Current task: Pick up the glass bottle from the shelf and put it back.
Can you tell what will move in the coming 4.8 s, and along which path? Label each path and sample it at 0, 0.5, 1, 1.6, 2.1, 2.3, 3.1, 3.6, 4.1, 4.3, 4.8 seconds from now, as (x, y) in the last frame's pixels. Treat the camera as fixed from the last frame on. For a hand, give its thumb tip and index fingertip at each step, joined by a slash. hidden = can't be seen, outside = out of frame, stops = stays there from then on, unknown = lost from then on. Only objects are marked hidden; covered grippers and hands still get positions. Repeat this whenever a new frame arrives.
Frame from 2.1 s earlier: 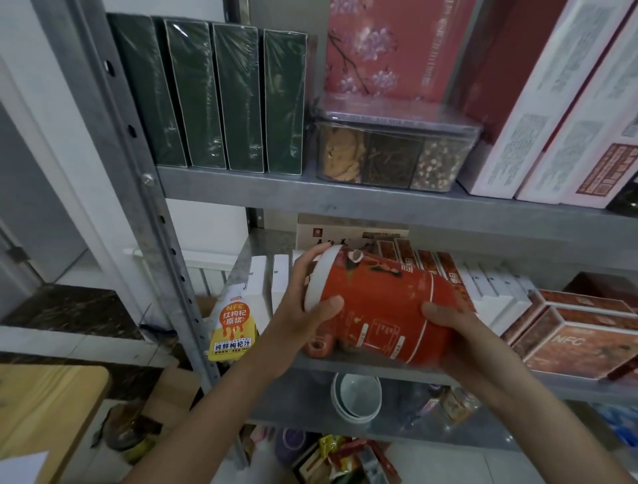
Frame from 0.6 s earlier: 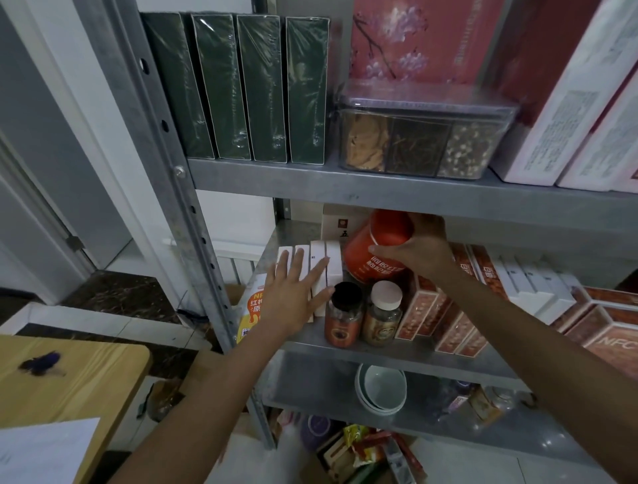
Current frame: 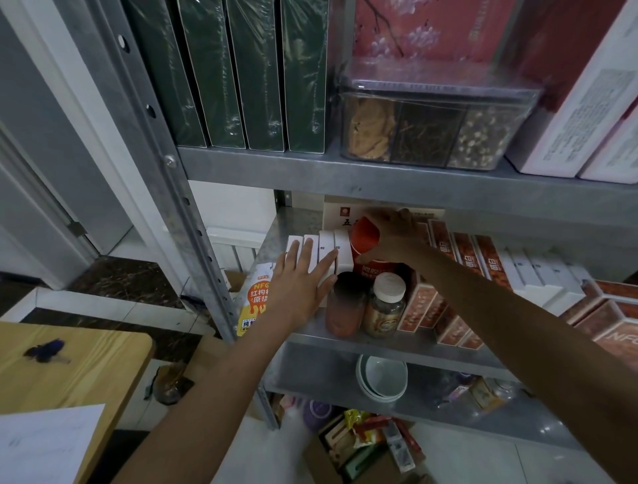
black-capped bottle with orange label: (346, 304) (346, 304) (352, 328) (370, 359) (384, 362) (385, 362) (385, 373) (383, 371) (363, 368) (341, 332) (336, 315)
white-capped bottle with gold label: (385, 304) (385, 304) (385, 304) (385, 304) (385, 304) (385, 304) (385, 304) (385, 304) (385, 304) (385, 322) (378, 314)
left hand: (333, 276)/(332, 245) (321, 272)/(327, 242) (307, 279)/(320, 270) (364, 322)/(409, 353) (371, 326)/(384, 346) (373, 325)/(429, 368) (367, 342)/(417, 389) (359, 342)/(407, 376) (366, 404)/(352, 347) (353, 366)/(327, 319) (346, 343)/(322, 314)
right hand: (357, 263)/(364, 214) (339, 302)/(369, 283) (361, 305)/(377, 287) (368, 300)/(354, 318) (389, 291)/(383, 289) (393, 297)/(375, 302) (381, 307)/(372, 310) (393, 313)/(380, 300) (370, 327)/(365, 304) (392, 297)/(400, 279) (378, 310)/(397, 283)

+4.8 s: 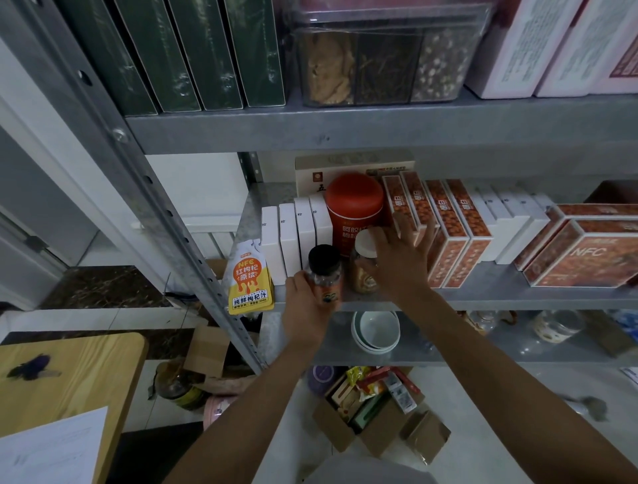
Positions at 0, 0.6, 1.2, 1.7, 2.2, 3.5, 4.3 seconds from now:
white-capped bottle with gold label: (365, 262) (393, 283) (397, 310) (393, 282) (389, 267) (381, 264) (364, 268)
left hand: (339, 302)/(311, 280) (361, 285)/(359, 268) (377, 278)/(431, 312) (365, 271)/(401, 286) (363, 266)/(399, 278) (380, 299)/(352, 250) (342, 300)/(327, 253)
right hand: (364, 266)/(378, 237) (395, 256)/(400, 228) (370, 267)/(365, 278) (388, 231)/(383, 225) (398, 228)/(387, 222) (384, 258)/(390, 213) (365, 263)/(379, 230)

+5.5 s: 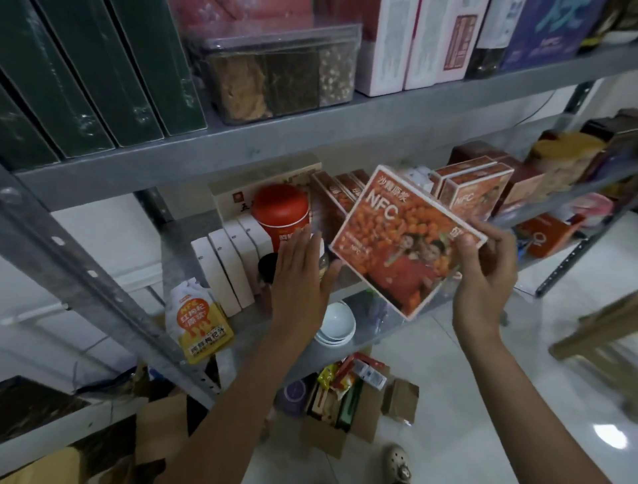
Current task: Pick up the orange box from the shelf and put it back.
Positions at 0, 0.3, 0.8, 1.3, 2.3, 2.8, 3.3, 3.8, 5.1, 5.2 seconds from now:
orange NFC box: (407, 242) (455, 274) (532, 262) (569, 230) (488, 247) (498, 256) (435, 243) (418, 205) (339, 222) (339, 222)
left hand: (337, 258)/(316, 229) (407, 253)/(403, 245) (507, 255)/(461, 234) (551, 273)/(545, 238) (440, 258)/(433, 262) (436, 246)/(441, 245) (384, 252)/(398, 253) (331, 244)/(316, 230) (331, 279)/(319, 231) (330, 279)/(320, 231)
right hand: (466, 233)/(473, 225) (511, 228)/(511, 227) (543, 238)/(521, 221) (589, 217)/(551, 220) (536, 205)/(510, 183) (492, 188)/(491, 203) (494, 242)/(479, 196) (433, 230)/(440, 180) (331, 235)/(334, 195) (342, 228)/(341, 196)

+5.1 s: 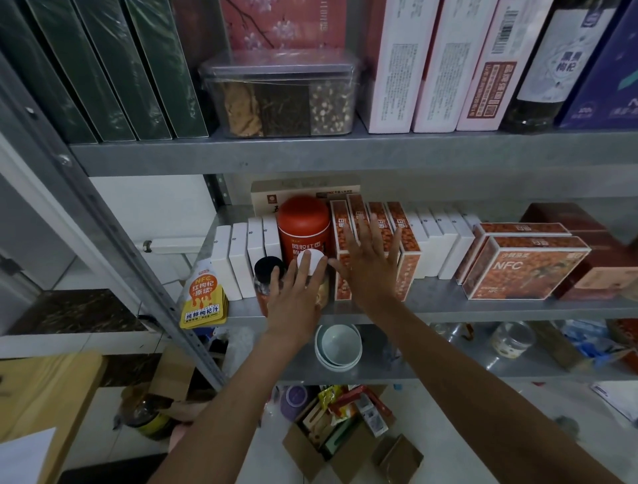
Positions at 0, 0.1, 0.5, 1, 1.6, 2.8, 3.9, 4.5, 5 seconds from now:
orange NFC box: (358, 215) (358, 215) (365, 234) (370, 249) (383, 266) (454, 293) (483, 336) (485, 324) (480, 307)
left hand: (322, 300)/(321, 251) (322, 300)/(321, 251) (323, 301)/(323, 251) (335, 301)/(332, 243) (338, 296)/(340, 243) (404, 289)/(385, 262) (427, 321)/(412, 311) (403, 319)/(412, 283) (427, 355)/(430, 329)
right hand: (328, 257)/(349, 221) (338, 254)/(357, 223) (357, 275)/(369, 255) (355, 294)/(375, 272) (377, 279)/(400, 262) (500, 324)/(478, 315) (531, 349)/(517, 332) (522, 343)/(504, 324) (526, 334)/(553, 311)

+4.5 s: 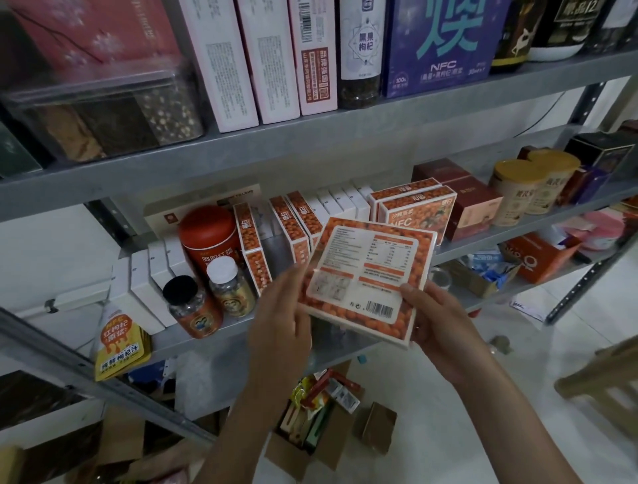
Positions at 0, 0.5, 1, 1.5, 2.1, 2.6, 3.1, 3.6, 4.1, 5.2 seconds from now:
orange NFC box: (367, 279) (358, 267) (339, 285) (327, 251) (269, 220) (255, 232) stops
orange NFC box: (290, 230) (290, 230) (290, 230) (290, 230) (290, 230) (290, 230) (290, 230) (303, 249) (353, 288) (335, 285)
left hand: (306, 297)/(306, 262) (335, 322)/(328, 298) (315, 302)/(317, 287) (271, 271)/(284, 273) (257, 286)/(253, 247) (253, 277)/(251, 232) (254, 275)/(249, 232) (264, 280)/(249, 236) (293, 278)/(310, 281) (334, 319)/(320, 293)
right hand: (400, 286)/(390, 274) (402, 277)/(423, 252) (399, 284)/(399, 270) (392, 246)/(377, 245) (306, 227)/(316, 194) (264, 255)/(271, 236) (288, 255)/(296, 229) (327, 272)/(333, 246) (412, 251)/(405, 236) (364, 293)/(360, 285)

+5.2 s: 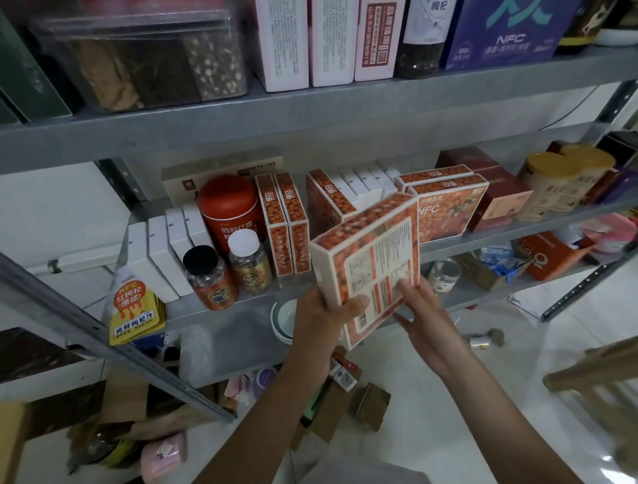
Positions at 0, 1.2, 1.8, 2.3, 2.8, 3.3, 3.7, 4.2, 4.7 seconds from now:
orange NFC box: (369, 267) (382, 281) (347, 257) (345, 209) (316, 202) (308, 205) (314, 216) stops
orange NFC box: (329, 199) (329, 199) (329, 199) (329, 199) (329, 199) (329, 199) (310, 197) (374, 247) (411, 279)
left hand: (366, 301)/(353, 274) (333, 292)/(344, 300) (303, 241)/(319, 250) (300, 255)/(292, 208) (294, 249)/(293, 210) (291, 251)/(292, 213) (294, 255)/(292, 214) (293, 253)/(291, 208) (365, 253)/(374, 263)
right hand: (396, 278)/(389, 269) (410, 278)/(412, 252) (380, 263)/(378, 227) (363, 233)/(381, 187) (311, 224)/(326, 190) (302, 202)/(316, 188) (337, 240)/(352, 218) (428, 273)/(446, 249) (477, 255)/(476, 241)

